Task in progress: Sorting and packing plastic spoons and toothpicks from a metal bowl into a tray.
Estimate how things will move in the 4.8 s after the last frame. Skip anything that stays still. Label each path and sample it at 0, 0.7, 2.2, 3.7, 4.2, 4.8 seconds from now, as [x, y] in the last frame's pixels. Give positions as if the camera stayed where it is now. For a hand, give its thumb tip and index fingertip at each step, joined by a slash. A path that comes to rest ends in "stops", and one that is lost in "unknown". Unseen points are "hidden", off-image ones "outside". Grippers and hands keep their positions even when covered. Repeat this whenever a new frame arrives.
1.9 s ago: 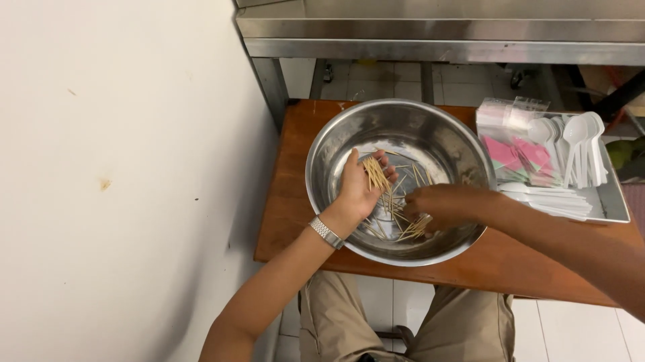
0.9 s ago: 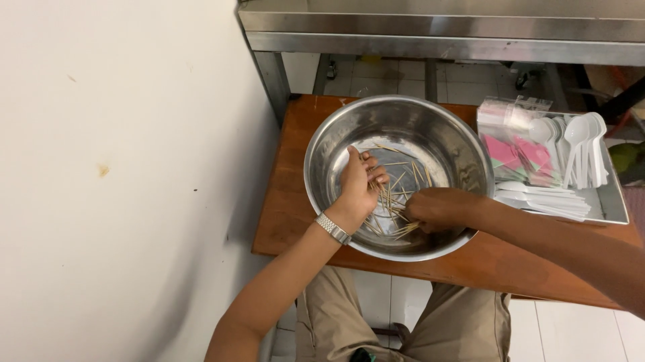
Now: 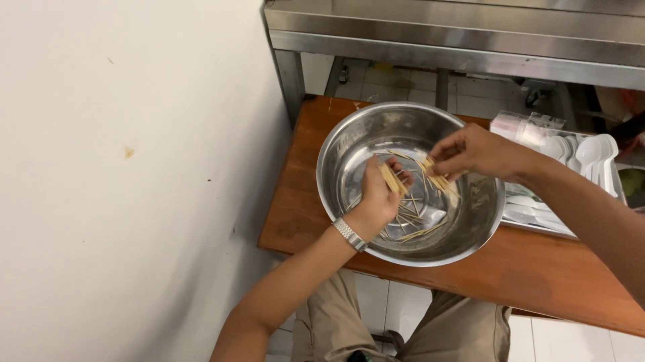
large bundle of wooden toothpicks: [392, 179] [398, 176] [419, 182] [411, 176] [410, 181] [408, 184]
small bunch of wooden toothpicks: [436, 177] [403, 181] hidden hidden hidden hidden
left hand: [373, 159]/[393, 161] [377, 161]/[401, 154] [413, 136]/[427, 161] [398, 129]/[418, 156] [407, 129]/[415, 157] [420, 138]/[418, 160]
right hand: [431, 177]/[425, 169] [391, 171]/[404, 173] [419, 224]/[408, 152] [413, 201]/[403, 161] [412, 202]/[413, 126] [412, 202]/[414, 125]

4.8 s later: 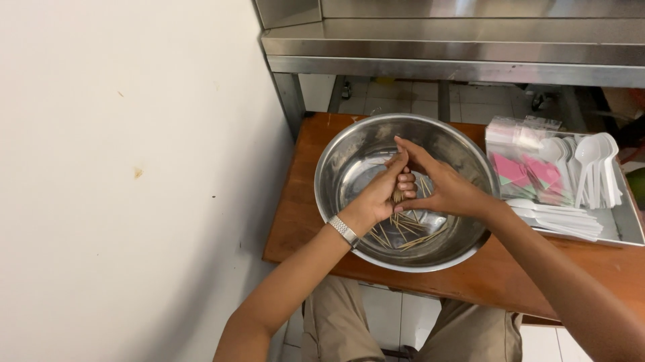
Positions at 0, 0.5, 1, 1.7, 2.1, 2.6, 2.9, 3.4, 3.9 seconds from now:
large bundle of wooden toothpicks: [398, 193] [398, 196] [365, 189] [356, 185] [363, 186] [368, 188] [368, 189] [384, 194] [382, 196]
small bunch of wooden toothpicks: hidden hidden [403, 216] [403, 216] [404, 215] [405, 213] [406, 212] [395, 193] hidden
left hand: [406, 148]/[407, 170] [400, 146]/[402, 173] [358, 153]/[368, 173] [350, 162]/[361, 168] [358, 162]/[367, 167] [363, 165]/[371, 169] [363, 166]/[369, 170] [358, 169]/[384, 175] [361, 176]/[383, 175]
right hand: [399, 210]/[395, 137] [397, 214]/[397, 135] [399, 203]/[405, 194] [398, 213]/[384, 202] [397, 218]/[391, 201] [395, 218]/[398, 204] [395, 213]/[398, 202] [383, 185]/[384, 177] [377, 193]/[378, 189]

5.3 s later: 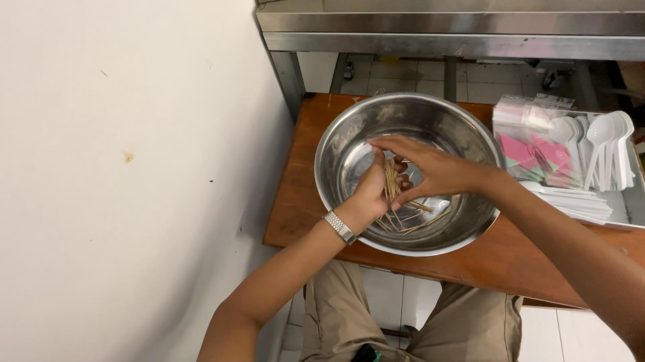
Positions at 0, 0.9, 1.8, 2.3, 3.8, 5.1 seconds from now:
large bundle of wooden toothpicks: [391, 182] [387, 175] [393, 175] [390, 176] [369, 169] [375, 176]
left hand: [371, 150]/[396, 160] [369, 151]/[394, 162] [380, 138]/[397, 156] [372, 142]/[395, 157] [357, 145]/[373, 148] [356, 153]/[378, 152]
right hand: [392, 209]/[371, 144] [390, 203]/[371, 155] [395, 206]/[380, 150] [394, 197]/[380, 158] [399, 147]/[400, 137] [355, 166]/[365, 158]

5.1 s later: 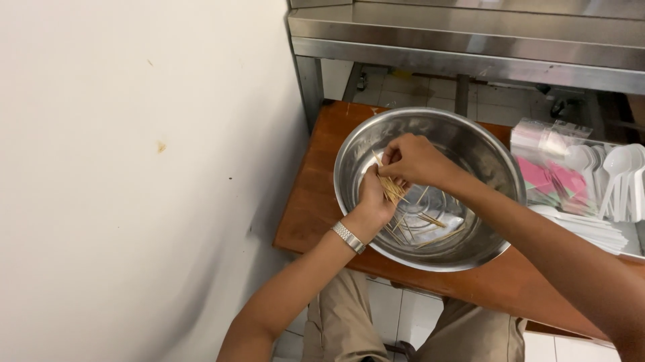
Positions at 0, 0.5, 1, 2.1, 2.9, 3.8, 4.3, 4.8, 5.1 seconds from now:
large bundle of wooden toothpicks: [390, 187] [392, 185] [393, 184] [406, 198] [407, 197] [402, 200] [375, 187] [380, 193] [385, 195]
left hand: [373, 163]/[395, 164] [378, 166]/[396, 168] [379, 158]/[402, 160] [412, 157]/[409, 175] [406, 147]/[415, 174] [400, 148]/[405, 177] [365, 155]/[382, 169] [367, 170]/[384, 171] [374, 172]/[387, 173]
right hand: [374, 175]/[384, 169] [389, 187]/[398, 186] [391, 191]/[390, 172] [415, 234]/[398, 165] [407, 222]/[394, 152] [408, 235]/[390, 160] [412, 204]/[416, 182] [431, 225]/[433, 218] [429, 229]/[430, 219]

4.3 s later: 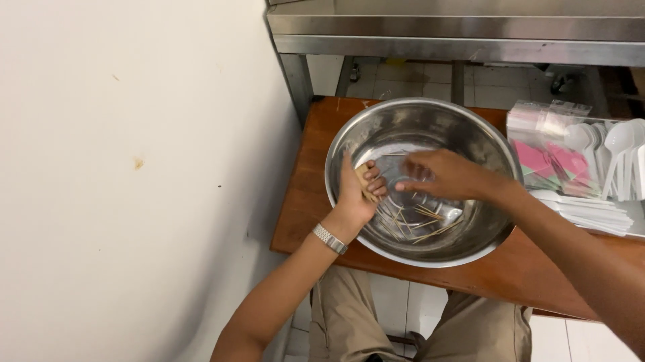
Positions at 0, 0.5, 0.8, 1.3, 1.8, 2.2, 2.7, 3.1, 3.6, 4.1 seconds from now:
large bundle of wooden toothpicks: [365, 183] [371, 188] [377, 190] [371, 186] [379, 194] [377, 193] [363, 190] stops
small bunch of wooden toothpicks: [428, 213] [418, 209] [419, 202] [421, 189] [423, 171] [376, 188] hidden hidden hidden hidden
left hand: [353, 152]/[370, 165] [357, 166]/[374, 166] [365, 168]/[377, 168] [353, 166]/[371, 169] [358, 174]/[377, 174] [356, 172]/[375, 173] [342, 159]/[354, 170] [349, 164]/[355, 172] stops
right hand: [402, 199]/[406, 176] [426, 217]/[428, 209] [425, 221]/[425, 211] [417, 217]/[418, 207] [410, 177]/[417, 171] [376, 189]/[380, 186] [378, 208]/[375, 197] [396, 213]/[404, 210] [385, 230]/[399, 220] [398, 226]/[393, 221]

